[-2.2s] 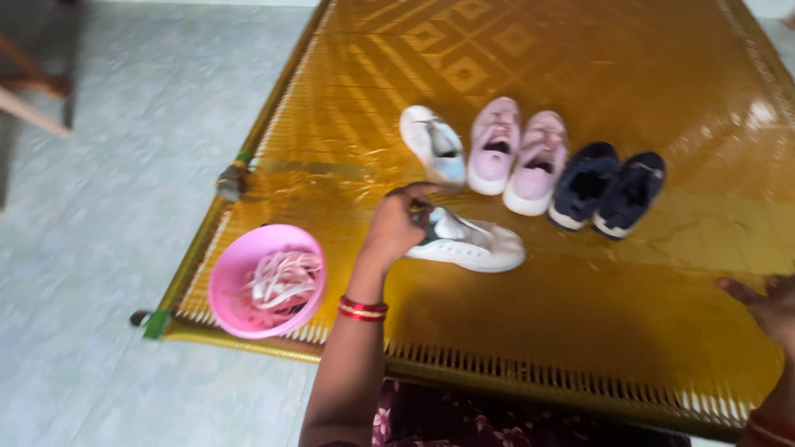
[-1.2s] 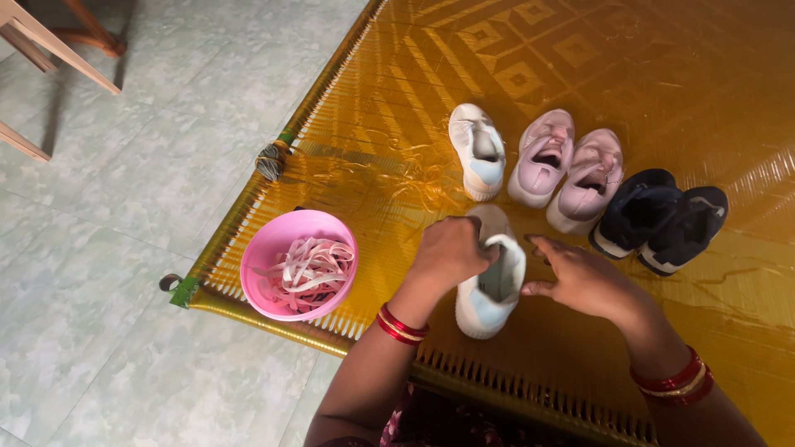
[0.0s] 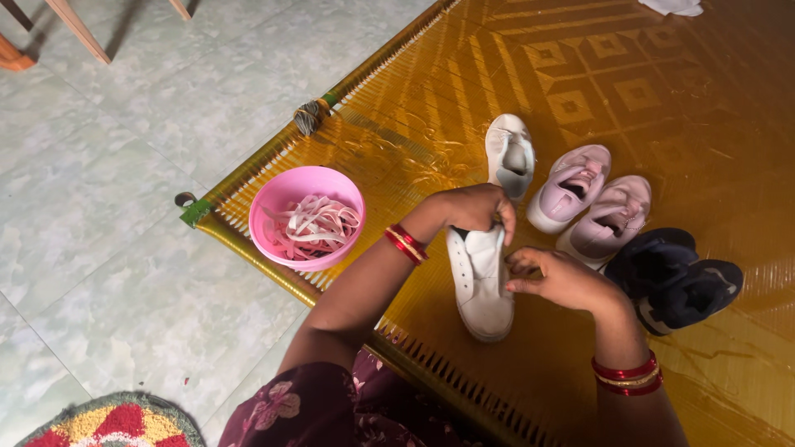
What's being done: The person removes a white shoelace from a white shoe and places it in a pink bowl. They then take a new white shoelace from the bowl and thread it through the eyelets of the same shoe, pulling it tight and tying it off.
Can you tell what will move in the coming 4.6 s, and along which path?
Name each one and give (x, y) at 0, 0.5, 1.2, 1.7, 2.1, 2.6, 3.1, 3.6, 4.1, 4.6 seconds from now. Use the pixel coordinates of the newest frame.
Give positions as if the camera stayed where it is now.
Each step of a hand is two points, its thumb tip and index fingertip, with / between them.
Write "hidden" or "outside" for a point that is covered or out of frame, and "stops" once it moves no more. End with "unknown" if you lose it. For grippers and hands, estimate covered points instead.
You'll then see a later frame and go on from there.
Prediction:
white sneaker: (479, 276) (482, 270) (472, 260) (473, 263) (469, 271) stops
white shoelace: (311, 222) (311, 222) (311, 222) (311, 222) (311, 222) (312, 222) (314, 225) (365, 221) (586, 193) (580, 189)
left hand: (492, 231)/(508, 239) (490, 226)/(481, 223) (470, 226)/(479, 216) (483, 224)/(486, 208) (417, 207)/(416, 190) (294, 216)/(298, 207) (302, 227)/(300, 223) (500, 204)/(514, 188) (544, 192)/(552, 195) (567, 189)/(572, 184)
right hand: (506, 289)/(510, 267) (508, 258)/(509, 234) (509, 244)/(507, 232) (513, 242)/(510, 220) (517, 242)/(514, 216) (520, 237)/(515, 216) (526, 235)/(522, 216) (542, 240)/(535, 221) (683, 204)/(661, 217) (632, 228)/(642, 213)

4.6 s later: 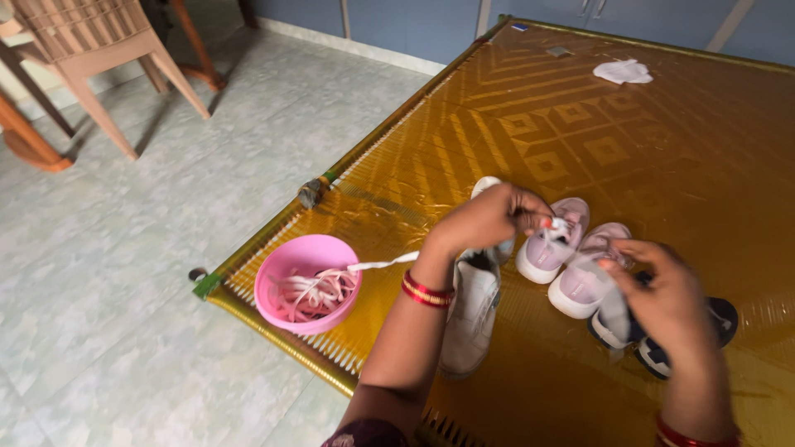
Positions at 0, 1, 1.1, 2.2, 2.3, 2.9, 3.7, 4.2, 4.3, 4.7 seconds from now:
white shoelace: (554, 227) (564, 226) (574, 245) (637, 236) (652, 242) (609, 216) (577, 263) (614, 245) (624, 246) (593, 273)
left hand: (543, 228)/(548, 224) (550, 228)/(551, 221) (565, 242)/(568, 238) (630, 262)/(644, 271) (619, 266)/(625, 277) (496, 196)/(497, 212) (581, 244)/(575, 255) (575, 241)/(578, 247) (563, 237)/(565, 245) (558, 221)/(563, 221)
right hand: (610, 260)/(618, 247) (582, 284)/(599, 254) (573, 271)/(591, 238) (661, 239)/(662, 236) (697, 236)/(691, 237) outside/(767, 243) (581, 261)/(587, 244) (636, 245)/(629, 252) (662, 248)/(657, 258) (628, 278)/(630, 269)

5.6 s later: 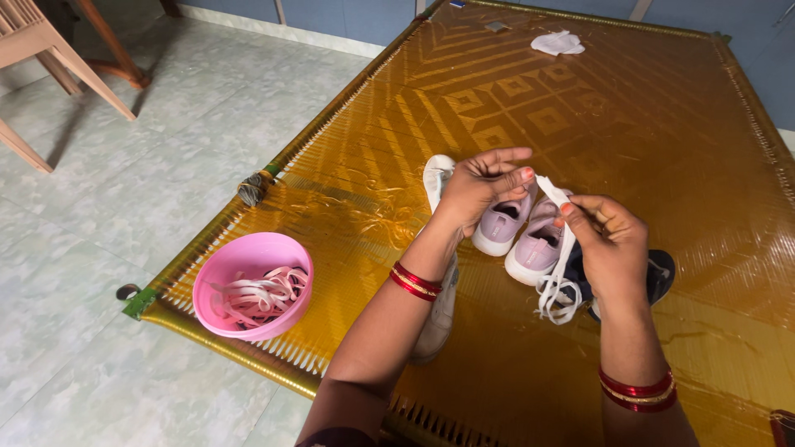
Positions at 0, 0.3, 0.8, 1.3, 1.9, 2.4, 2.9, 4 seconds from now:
white shoelace: (562, 242) (557, 243) (557, 242) (538, 248) (452, 192) (427, 204) (438, 244) (550, 254)
left hand: (524, 174)/(527, 155) (526, 171)/(535, 165) (536, 184)/(541, 179) (531, 180)/(535, 178) (361, 112)/(369, 112) (292, 116)/(301, 113) (364, 116)/(370, 112) (562, 208)/(567, 191)
right hand: (567, 208)/(566, 201) (565, 207)/(561, 201) (561, 208)/(557, 203) (539, 211)/(530, 203) (516, 248)/(502, 258) (529, 287)/(541, 296) (534, 299)/(540, 295) (558, 216)/(550, 211)

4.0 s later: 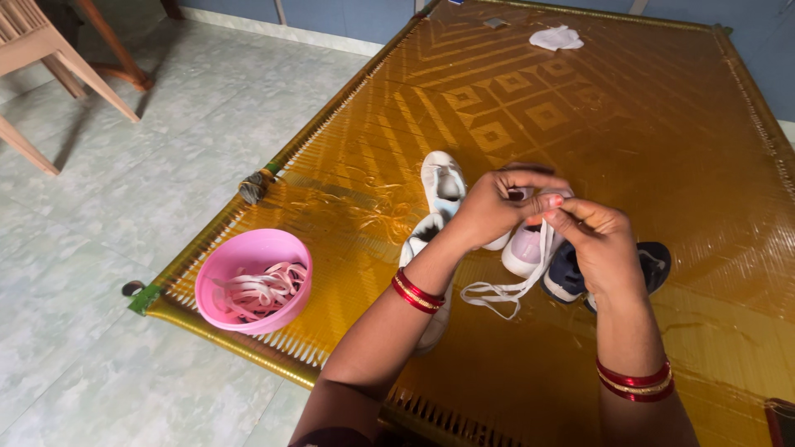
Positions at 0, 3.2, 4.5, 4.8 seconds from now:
white shoelace: (544, 248) (510, 295) (503, 281) (479, 250)
right hand: (552, 211)/(545, 206) (523, 222)/(515, 219) (509, 222)/(501, 216) (534, 214)/(527, 206)

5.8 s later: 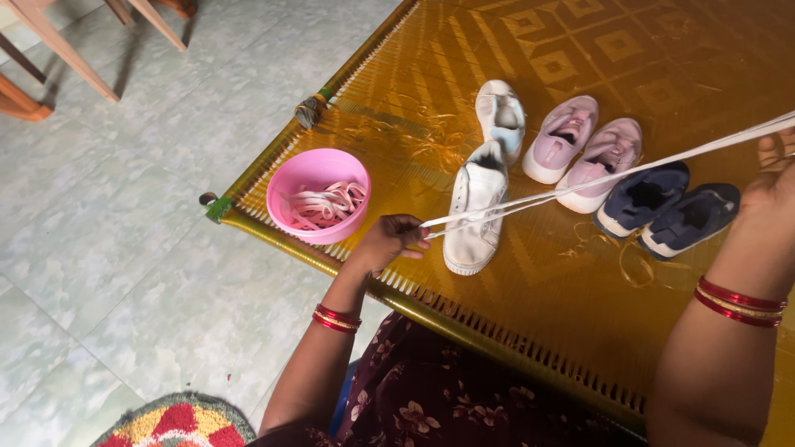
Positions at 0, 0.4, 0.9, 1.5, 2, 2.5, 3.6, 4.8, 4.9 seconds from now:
white sneaker: (476, 209) (476, 209) (476, 209) (476, 209) (476, 209) (476, 209) (476, 209) (505, 200) (508, 197)
white sneaker with light blue heel: (501, 119) (501, 119) (501, 119) (501, 119) (501, 119) (501, 119) (513, 103) (547, 94) (547, 94)
white shoelace: (602, 180) (530, 255) (499, 254) (516, 213) (521, 250) (489, 230) (504, 256) stops
left hand: (423, 233)/(428, 232) (436, 230)/(444, 214) (475, 205)/(480, 192) (400, 252)/(400, 243) (512, 219)/(508, 210) (456, 238)/(450, 236) (546, 134)/(526, 122) (511, 182)/(506, 160) (515, 177)/(510, 157)
right hand: outside (599, 179)/(591, 175) (476, 237)/(475, 217) (582, 183)/(574, 181) (517, 209)/(511, 206) (550, 196)/(543, 192) (525, 235)/(521, 235) (529, 224)/(522, 216) (530, 221)/(522, 219)

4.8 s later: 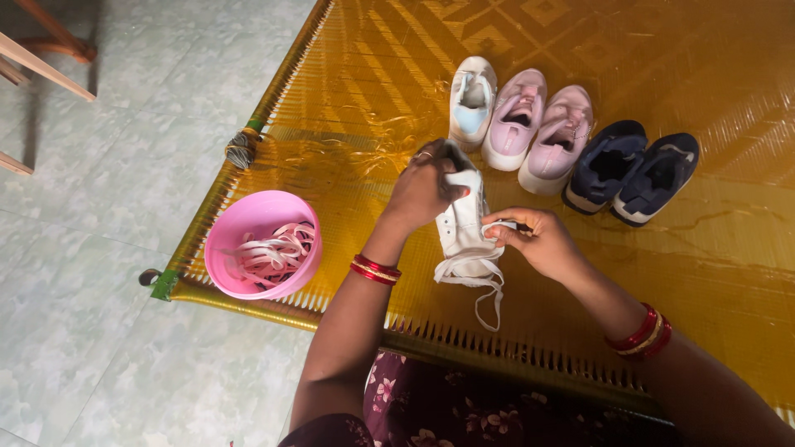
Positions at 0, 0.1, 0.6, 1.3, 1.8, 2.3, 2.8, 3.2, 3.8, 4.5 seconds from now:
white sneaker: (462, 214) (464, 211) (467, 191) stops
white shoelace: (473, 271) (474, 268) (475, 256) (471, 248) (511, 289) (502, 278) (500, 272) (499, 265) (500, 270) (498, 274)
left hand: (464, 193)/(453, 170) (466, 186)/(457, 166) (476, 181)/(475, 159) (421, 198)/(416, 189) (453, 170)/(447, 159) (444, 204)/(467, 196) (457, 206)/(464, 199) (477, 181)/(479, 175) (458, 205)/(458, 196) (463, 212)/(464, 206)
right hand: (493, 232)/(485, 224) (493, 229)/(485, 226) (484, 184)/(478, 181) (543, 147)/(534, 145) (549, 143)/(543, 142) (474, 222)/(471, 218) (484, 207)/(485, 203) (493, 181)/(488, 180) (490, 199)/(486, 195) (482, 206)/(485, 186)

